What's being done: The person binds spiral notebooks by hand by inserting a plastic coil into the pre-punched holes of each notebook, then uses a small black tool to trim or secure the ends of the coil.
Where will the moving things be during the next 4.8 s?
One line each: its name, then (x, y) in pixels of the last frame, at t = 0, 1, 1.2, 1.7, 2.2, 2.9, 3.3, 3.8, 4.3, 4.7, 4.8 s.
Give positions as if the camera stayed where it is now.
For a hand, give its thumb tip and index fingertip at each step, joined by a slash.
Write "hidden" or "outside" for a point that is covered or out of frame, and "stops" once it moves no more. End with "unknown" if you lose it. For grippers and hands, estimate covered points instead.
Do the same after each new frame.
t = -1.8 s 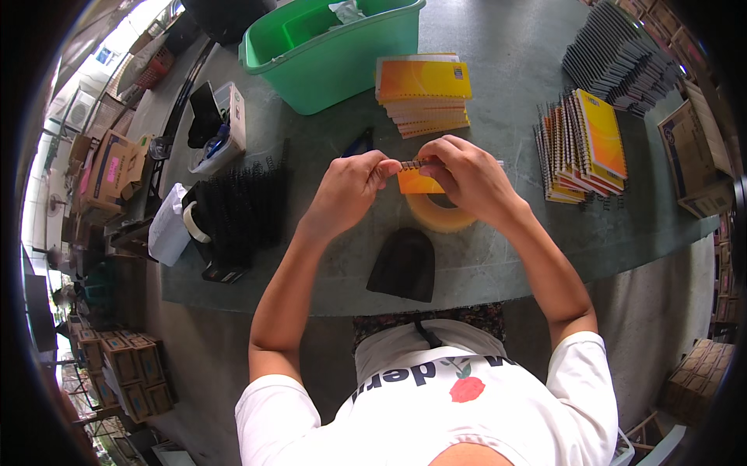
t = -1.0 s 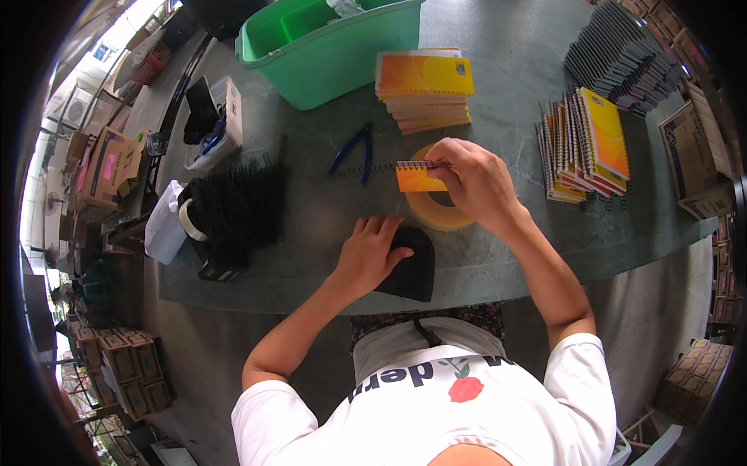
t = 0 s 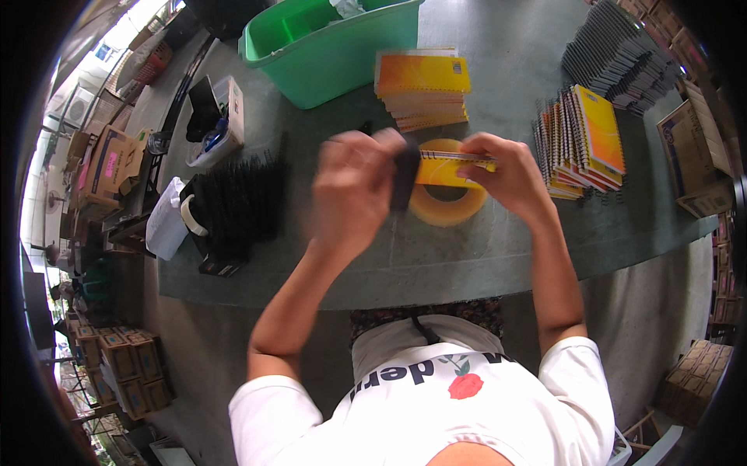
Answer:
yellow-orange notebook: (446, 170) (448, 186) (443, 182) (447, 180) (448, 180) (448, 185) (446, 186) (447, 183) (447, 185) (462, 181) (462, 183)
black rounded rubber pad: (399, 175) (420, 175) (445, 254) (435, 262) (435, 262) (435, 262) (435, 262) (435, 262) (445, 243) (458, 199) (461, 201)
black plastic spiral coil: (427, 155) (446, 174) (425, 171) (435, 171) (431, 172) (436, 175) (436, 172) (429, 166) (432, 171) hidden hidden
left hand: (398, 190)/(406, 166) (414, 175)/(418, 150) (439, 231)/(445, 212) (433, 178)/(434, 164) (434, 176)/(431, 164) (427, 182)/(430, 165) (425, 176)/(431, 161) (438, 221)/(435, 198) (421, 233)/(431, 192) (427, 195)/(449, 167) (430, 189)/(453, 164)
right hand: (463, 168)/(464, 154) (464, 186)/(460, 175) (465, 185)/(464, 171) (469, 181)/(453, 166) (445, 176)/(446, 163) (445, 185)/(449, 170) (449, 182)/(451, 162) (454, 180)/(459, 163) (459, 178)/(462, 164) (474, 187)/(471, 173) (474, 186)/(471, 173)

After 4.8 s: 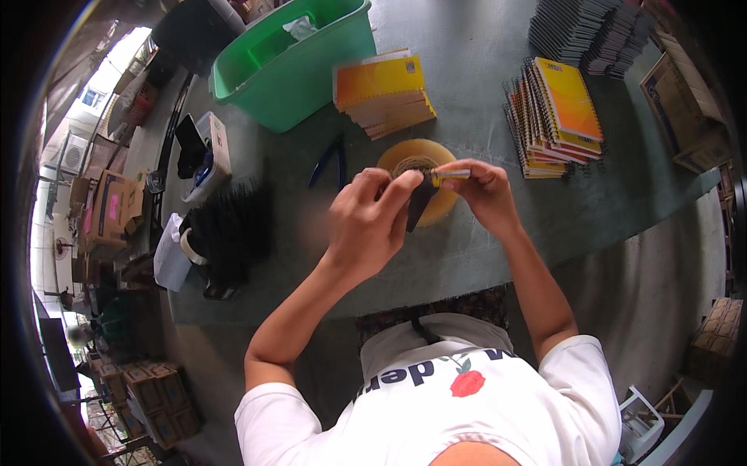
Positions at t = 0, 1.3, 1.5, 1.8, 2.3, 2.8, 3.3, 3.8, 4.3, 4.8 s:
yellow-orange notebook: (430, 179) (436, 179) (431, 180) (425, 179) (420, 182) (470, 141) (579, 91) stops
yellow-orange notebook: (379, 79) (379, 79) (379, 79) (379, 79) (379, 79) (379, 79) (376, 73) (410, 180) stops
black rounded rubber pad: (417, 199) (427, 260) stops
black plastic spiral coil: hidden (441, 169) (434, 171) (417, 168) (414, 175) (487, 128) (556, 88) stops
left hand: (392, 192)/(404, 164) (432, 180)/(431, 165) (425, 173)/(423, 155) (455, 179)/(452, 161) (458, 182)/(462, 174) (486, 144)/(471, 114) (359, 104)/(366, 82) (397, 190)/(390, 180) (417, 189)/(409, 177) (287, 214)/(277, 230)
right hand: (443, 181)/(437, 168) (452, 172)/(444, 158) (455, 176)/(447, 162) (457, 177)/(453, 166) (460, 181)/(456, 168) (507, 158)/(501, 140) (570, 129)/(578, 109) (429, 172)/(429, 152) (423, 173)/(433, 142) (394, 176)/(394, 170)

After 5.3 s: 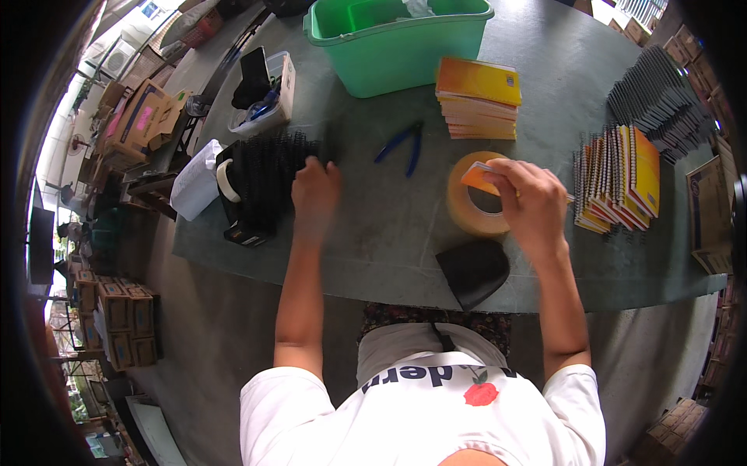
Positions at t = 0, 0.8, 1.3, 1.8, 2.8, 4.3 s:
yellow-orange notebook: (511, 185) (495, 177) (514, 181) (499, 180) (497, 184) (486, 172)
black plastic spiral coil: hidden hidden hidden (366, 135) (362, 211) hidden
left hand: (331, 163)/(319, 169) (443, 180)/(441, 160) (363, 118)/(361, 108) (374, 126)/(375, 116) (381, 192)/(381, 188) (489, 216)/(495, 195)
right hand: (487, 174)/(489, 170) (470, 163)/(470, 163) (493, 169)/(492, 167) (472, 167)/(474, 165) (466, 173)/(469, 173) (517, 131)/(516, 128)

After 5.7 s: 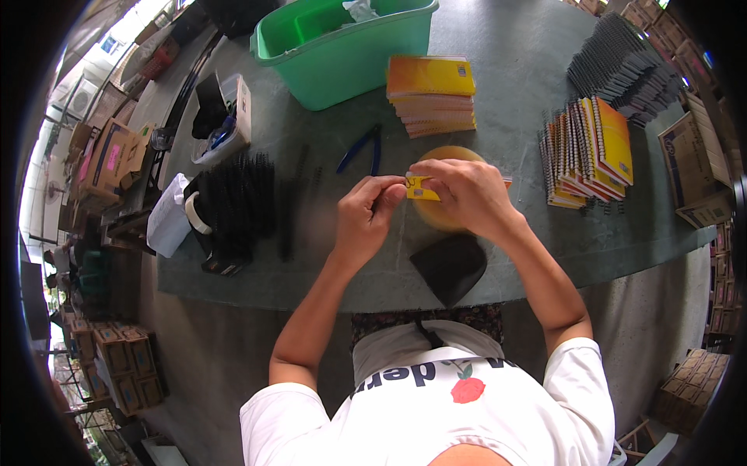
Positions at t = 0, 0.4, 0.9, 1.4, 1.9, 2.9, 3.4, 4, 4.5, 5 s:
yellow-orange notebook: (455, 189) (454, 189) (456, 185) (449, 164) (458, 188) stops
black plastic spiral coil: (383, 204) (385, 200) (372, 227) hidden hidden (390, 196) (394, 193) (393, 188) (381, 182) (389, 180)
left hand: (403, 186)/(399, 181) (396, 184)/(394, 183) (400, 187)/(400, 180) (425, 200)/(425, 179) (409, 199)/(406, 171) (405, 187)/(400, 190) (409, 190)/(403, 187) (406, 190)/(401, 187) (395, 184)/(390, 164) (405, 195)/(401, 174)
right hand: (430, 183)/(420, 171) (432, 192)/(414, 177) (431, 183)/(419, 169) (472, 135)/(481, 110) (432, 178)/(430, 171) (428, 188)/(417, 176) (423, 178)/(415, 172) (422, 181)/(414, 176) (413, 183)/(413, 173) (421, 190)/(420, 170)

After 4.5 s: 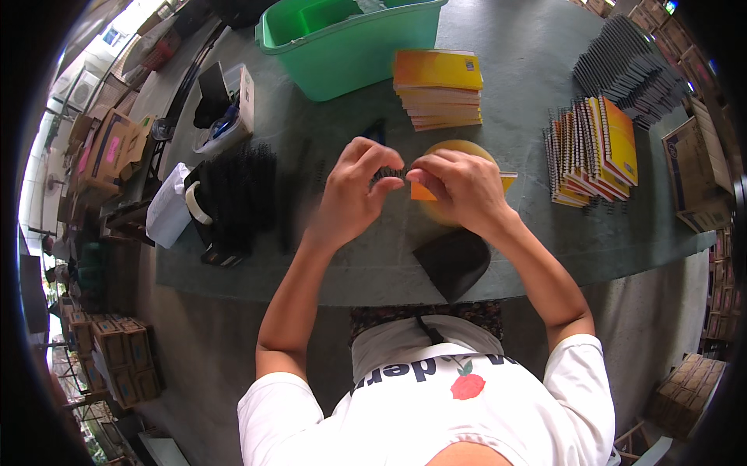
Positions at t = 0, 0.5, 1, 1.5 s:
black rounded rubber pad: (453, 263) (453, 263) (411, 184) (415, 192)
black plastic spiral coil: (388, 174) (396, 171) (378, 154) (420, 174)
left hand: (402, 176)/(397, 156) (411, 187)/(408, 166) (414, 206)/(419, 160) (420, 219)/(439, 202)
right hand: (420, 176)/(420, 166) (428, 183)/(428, 162) (482, 179)/(480, 164) (472, 183)/(466, 173)

